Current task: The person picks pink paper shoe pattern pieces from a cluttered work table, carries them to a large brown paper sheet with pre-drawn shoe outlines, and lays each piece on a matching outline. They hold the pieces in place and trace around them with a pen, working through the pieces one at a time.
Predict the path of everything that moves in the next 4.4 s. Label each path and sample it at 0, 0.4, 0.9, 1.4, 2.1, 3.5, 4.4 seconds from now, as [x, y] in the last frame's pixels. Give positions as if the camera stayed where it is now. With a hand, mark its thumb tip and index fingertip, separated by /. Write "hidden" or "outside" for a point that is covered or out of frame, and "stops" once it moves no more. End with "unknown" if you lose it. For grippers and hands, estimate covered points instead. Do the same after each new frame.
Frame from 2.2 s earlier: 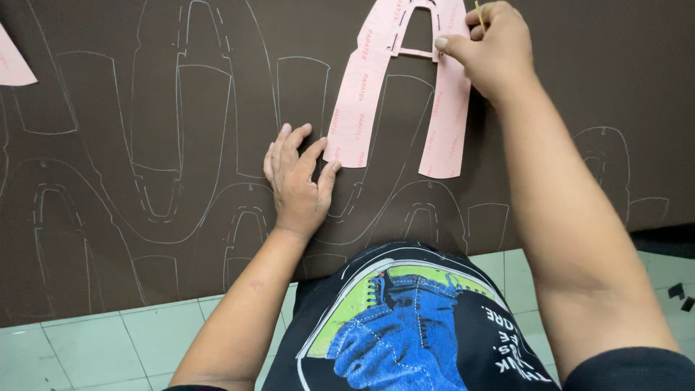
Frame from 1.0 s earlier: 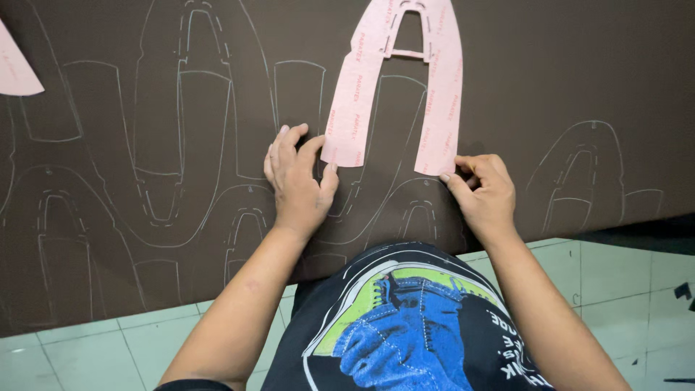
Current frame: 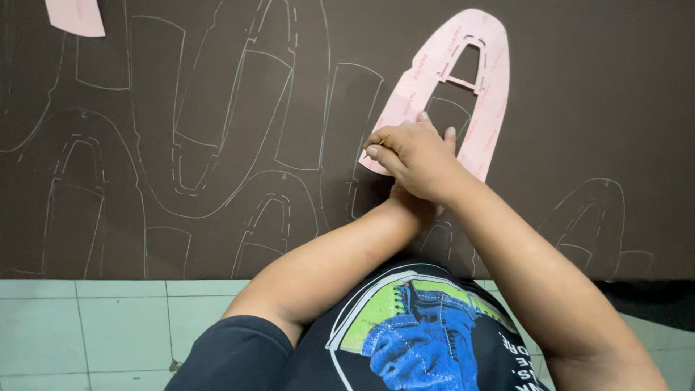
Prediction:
pink U-shaped paper shoe pattern: [459, 83] [467, 83] [434, 83] [466, 83] [466, 84] [471, 82] [472, 82]
thin gold pen: hidden [370, 155] [428, 62] [470, 12] [518, 135] [475, 206] [484, 150]
left hand: [451, 173]/[452, 132] [454, 156]/[438, 130] [466, 185]/[471, 128] [466, 185]/[480, 135] [464, 185]/[477, 137] [460, 177]/[478, 135] [461, 189]/[458, 120]
right hand: [373, 149]/[370, 147] [370, 155]/[371, 149] [432, 55]/[434, 58] [475, 4]/[474, 6] [526, 134]/[523, 132] [474, 211]/[475, 203] [488, 152]/[490, 149]

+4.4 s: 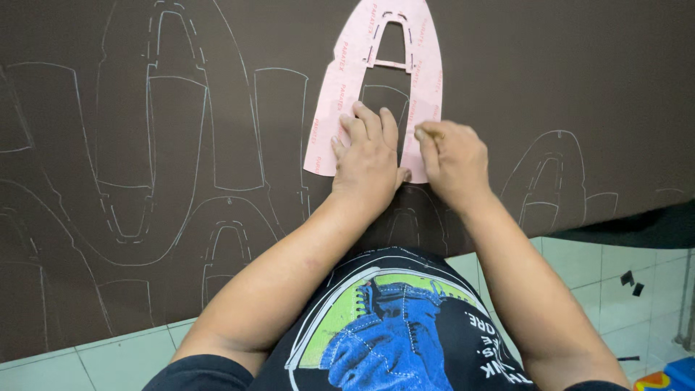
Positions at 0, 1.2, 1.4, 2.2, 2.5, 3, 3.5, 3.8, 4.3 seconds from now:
pink U-shaped paper shoe pattern: [390, 64] [389, 63] [389, 63] [374, 64] [372, 64] [366, 67] [383, 65] stops
thin gold pen: [417, 133] [435, 57] [433, 38] [401, 51] [399, 62] [385, 64] [361, 135] [357, 170] [340, 178]
left hand: [407, 175]/[385, 106] [405, 172]/[412, 117] [405, 172]/[412, 116] [403, 168]/[411, 115] [402, 167]/[411, 114] [387, 152]/[396, 111] [330, 128]/[341, 100] [328, 146]/[339, 111] [322, 151]/[342, 99]
right hand: [421, 133]/[422, 130] [424, 56]/[421, 55] [420, 40]/[420, 41] [392, 50]/[389, 50] [386, 63]/[385, 59] [379, 65]/[376, 61] [364, 144]/[358, 133] [364, 181]/[356, 171] [346, 188]/[339, 178]

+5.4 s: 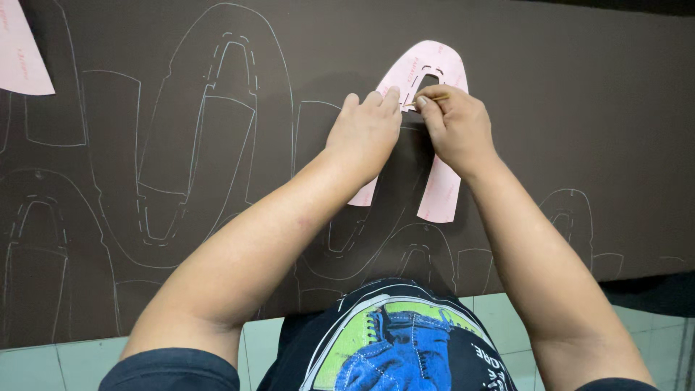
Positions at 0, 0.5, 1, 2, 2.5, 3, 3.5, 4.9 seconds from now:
pink U-shaped paper shoe pattern: [408, 106] [425, 113] [426, 115] [428, 116] [424, 114] [424, 114] [418, 112] [577, 108]
thin gold pen: [418, 102] [438, 70] [446, 63] [475, 73] [476, 97] [476, 115] [474, 111] hidden
left hand: [382, 135]/[391, 113] [385, 136]/[401, 100] [384, 139]/[408, 99] [382, 141]/[416, 107] [382, 142]/[422, 116] [379, 142]/[418, 115] [375, 132]/[383, 123] [350, 137]/[344, 99]
right hand: [424, 99]/[422, 97] [431, 69]/[430, 69] [444, 60]/[443, 59] [462, 73]/[462, 72] [461, 97]/[461, 95] [463, 115]/[460, 114] [457, 110]/[455, 108] [617, 148]/[624, 145]

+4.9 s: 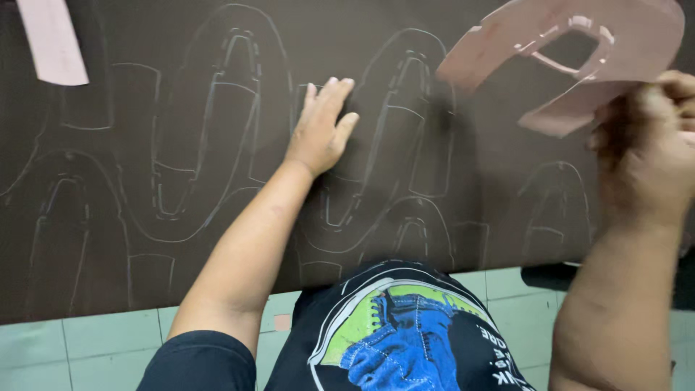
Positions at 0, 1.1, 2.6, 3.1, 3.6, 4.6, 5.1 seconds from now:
pink U-shaped paper shoe pattern: [565, 67] [490, 159] stops
thin gold pen: hidden [550, 157] [584, 112] [584, 88] [588, 86] [584, 95] [591, 93]
left hand: [354, 118]/[347, 83] [451, 193]/[449, 147] [480, 219]/[460, 170] [476, 213]/[453, 174] [481, 211]/[462, 172] stops
right hand: [607, 100]/[613, 96] [529, 165]/[531, 167] [559, 123]/[578, 102] [557, 99]/[573, 77] [565, 96]/[570, 84] [557, 123]/[574, 87] [561, 118]/[577, 86]

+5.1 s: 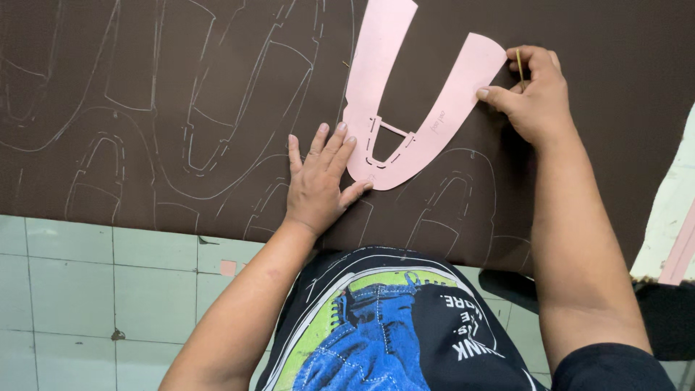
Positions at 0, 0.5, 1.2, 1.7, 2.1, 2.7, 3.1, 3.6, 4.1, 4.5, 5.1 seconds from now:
thin gold pen: [520, 67] [524, 68] [518, 71] [519, 72] [519, 70] [522, 73] [529, 68] [535, 60] [531, 62] [535, 71] [527, 70]
right hand: [482, 94]/[509, 58] [491, 86]/[511, 60] [488, 90]/[511, 66] [488, 94]/[514, 65] [486, 96]/[510, 66] [489, 98]/[513, 65] [494, 85]/[516, 64] [495, 72]/[514, 57] [495, 72]/[513, 61] [493, 78]/[510, 62] [490, 77]/[513, 55]

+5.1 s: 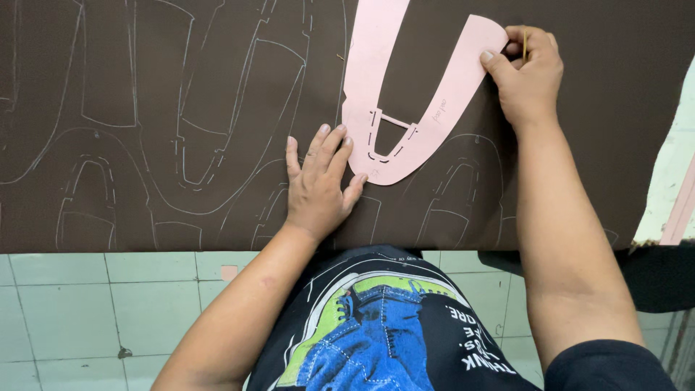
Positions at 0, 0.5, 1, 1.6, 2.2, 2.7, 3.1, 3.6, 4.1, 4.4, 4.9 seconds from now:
pink U-shaped paper shoe pattern: [395, 121] [396, 119] [370, 71] [410, 146] [401, 123] [398, 122] [394, 122] [387, 117] [384, 116] [389, 118] [397, 122]
thin gold pen: [525, 46] [385, 60] [351, 122] [349, 88] outside outside outside [396, 109] [394, 118] [386, 131] [415, 121]
left hand: [363, 177]/[348, 141] [370, 162]/[367, 135] [383, 163]/[362, 129] [379, 150]/[378, 119] [357, 127]/[383, 49] [348, 152]/[383, 48] [347, 156]/[378, 54] [352, 156]/[374, 51] [352, 153]/[374, 49] [353, 155]/[375, 48] [354, 138]/[377, 50]
right hand: [486, 55]/[508, 30] [388, 67]/[385, 68] [352, 117]/[353, 118] [349, 79]/[355, 83] outside outside outside [395, 107]/[393, 104] [395, 123]/[394, 118] [387, 141]/[386, 135] [410, 121]/[415, 120]

